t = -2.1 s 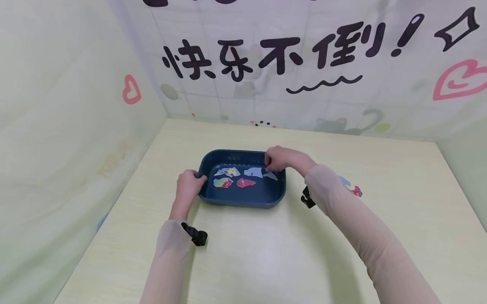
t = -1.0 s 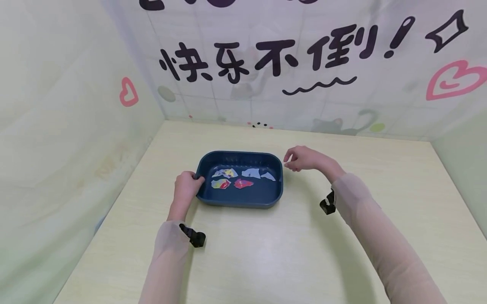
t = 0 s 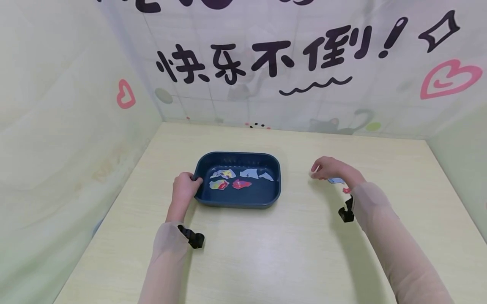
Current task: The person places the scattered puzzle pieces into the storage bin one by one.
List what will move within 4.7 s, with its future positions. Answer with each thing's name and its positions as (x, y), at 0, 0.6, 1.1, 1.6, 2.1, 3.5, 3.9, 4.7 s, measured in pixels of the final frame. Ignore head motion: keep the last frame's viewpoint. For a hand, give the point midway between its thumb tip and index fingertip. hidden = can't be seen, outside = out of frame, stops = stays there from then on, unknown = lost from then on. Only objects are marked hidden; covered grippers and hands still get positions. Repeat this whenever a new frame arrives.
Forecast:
light blue puzzle piece: (336, 181) (336, 181) (332, 177) (332, 179) (332, 178) (292, 156) (287, 156) (263, 172)
right hand: (304, 174) (319, 174) (322, 178) (325, 179) (324, 178) (285, 155) (279, 154) (257, 169)

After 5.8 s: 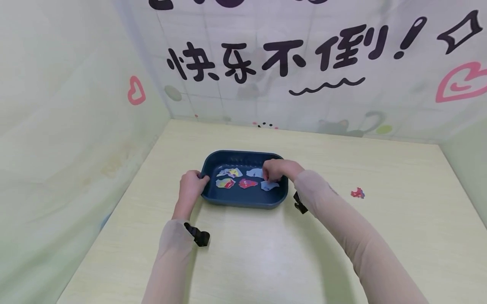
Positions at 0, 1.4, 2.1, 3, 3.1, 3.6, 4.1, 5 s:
red patterned puzzle piece: (358, 193) (358, 193) (358, 193) (356, 193) (356, 193) (355, 194) (355, 193) (301, 156)
right hand: (259, 181) (286, 166) (333, 173) (346, 191) (346, 191) (346, 192) (345, 191) (295, 156)

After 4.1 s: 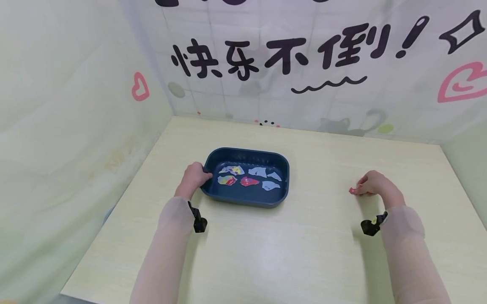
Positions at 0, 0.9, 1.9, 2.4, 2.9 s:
red patterned puzzle piece: (355, 191) (301, 153) (253, 167) (234, 183) hidden
right hand: (346, 190) (296, 153) (248, 165) (231, 181) unknown

